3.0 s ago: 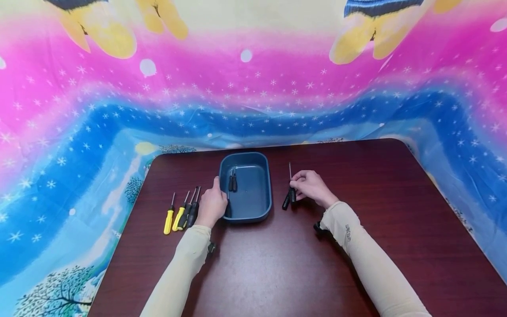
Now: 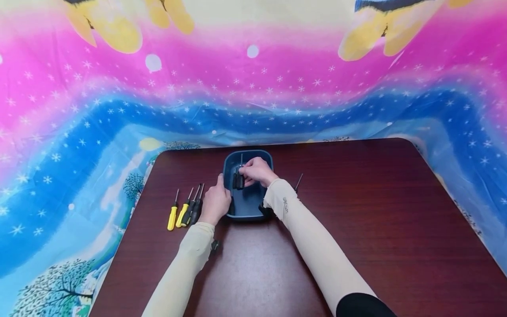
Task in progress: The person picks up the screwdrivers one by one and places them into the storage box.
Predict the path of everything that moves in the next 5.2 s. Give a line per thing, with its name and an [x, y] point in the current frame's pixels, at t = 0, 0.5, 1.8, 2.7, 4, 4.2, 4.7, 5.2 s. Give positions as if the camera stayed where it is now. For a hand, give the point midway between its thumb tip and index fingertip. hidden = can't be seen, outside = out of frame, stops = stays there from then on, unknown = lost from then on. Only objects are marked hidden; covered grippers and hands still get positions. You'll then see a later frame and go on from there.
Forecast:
black-handled screwdriver: [241, 175] [241, 176] [244, 185] stops
right hand: [242, 172] [242, 174] [245, 181] [244, 183] [244, 182] [244, 182] [245, 176] [254, 165]

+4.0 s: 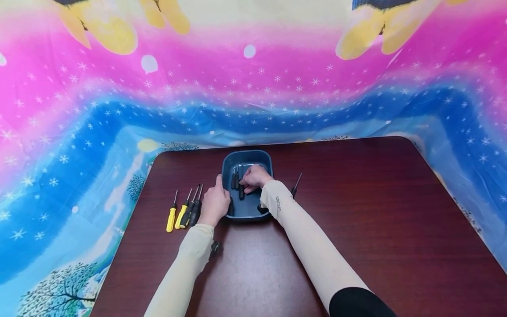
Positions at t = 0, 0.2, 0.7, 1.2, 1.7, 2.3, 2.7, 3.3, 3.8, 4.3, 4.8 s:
black-handled screwdriver: [295, 188] [295, 188] [295, 188] [295, 188] [295, 188] [295, 188] [293, 194] [294, 193] [290, 187] [285, 181] [278, 176]
right hand: [243, 182] [243, 182] [243, 177] [253, 165] [286, 166] [294, 184] [293, 187] [292, 185] [291, 176] [286, 171] [278, 168]

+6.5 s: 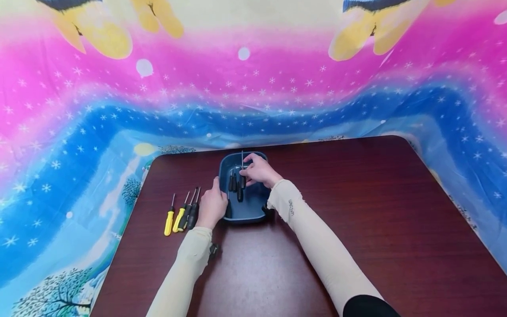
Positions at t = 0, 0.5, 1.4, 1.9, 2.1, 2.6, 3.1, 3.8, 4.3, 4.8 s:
black-handled screwdriver: [242, 174] [243, 176] [244, 184] stops
right hand: [244, 167] [244, 171] [245, 179] [246, 181] [246, 181] [246, 185] [246, 184] [250, 173] [265, 160] [266, 167]

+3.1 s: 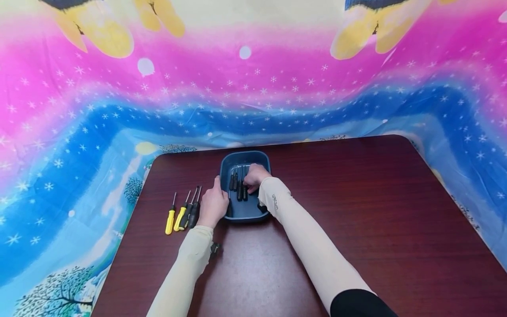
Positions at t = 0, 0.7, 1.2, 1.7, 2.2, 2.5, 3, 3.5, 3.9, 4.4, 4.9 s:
yellow-handled screwdriver: [171, 216] [171, 216] [171, 216] [171, 216] [171, 216] [171, 216] [171, 216] [171, 216] [173, 216] [172, 214] [178, 202]
left hand: [224, 183] [224, 183] [223, 183] [223, 183] [223, 181] [206, 184] [172, 207] [169, 216] [173, 219] [172, 218] [179, 206]
right hand: [247, 183] [251, 173] [266, 159] [267, 166] stops

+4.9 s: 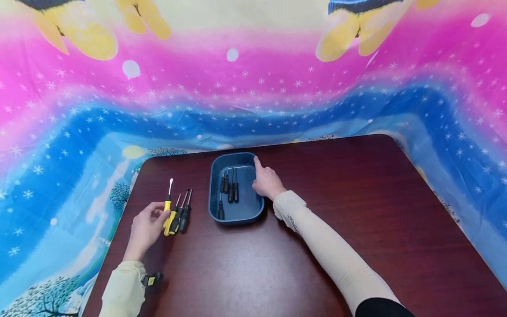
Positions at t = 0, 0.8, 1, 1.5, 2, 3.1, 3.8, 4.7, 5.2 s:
yellow-handled screwdriver: [167, 206] [188, 196] [190, 195] [207, 188] [231, 178] [246, 169] [249, 177] [250, 182] [255, 185]
left hand: [169, 209] [191, 199] [193, 198] [210, 191] [234, 180] [250, 171] [253, 178] [254, 184] [255, 184]

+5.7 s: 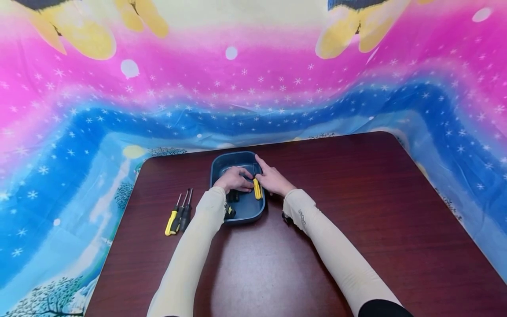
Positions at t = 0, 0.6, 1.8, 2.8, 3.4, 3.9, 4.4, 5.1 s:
yellow-handled screwdriver: [172, 217] [172, 217] [172, 217] [172, 217] [172, 219] [168, 218] [175, 205] [201, 189]
left hand: [256, 182] [250, 175] [173, 212] [173, 216] [172, 221] [168, 219] [177, 205] [202, 190]

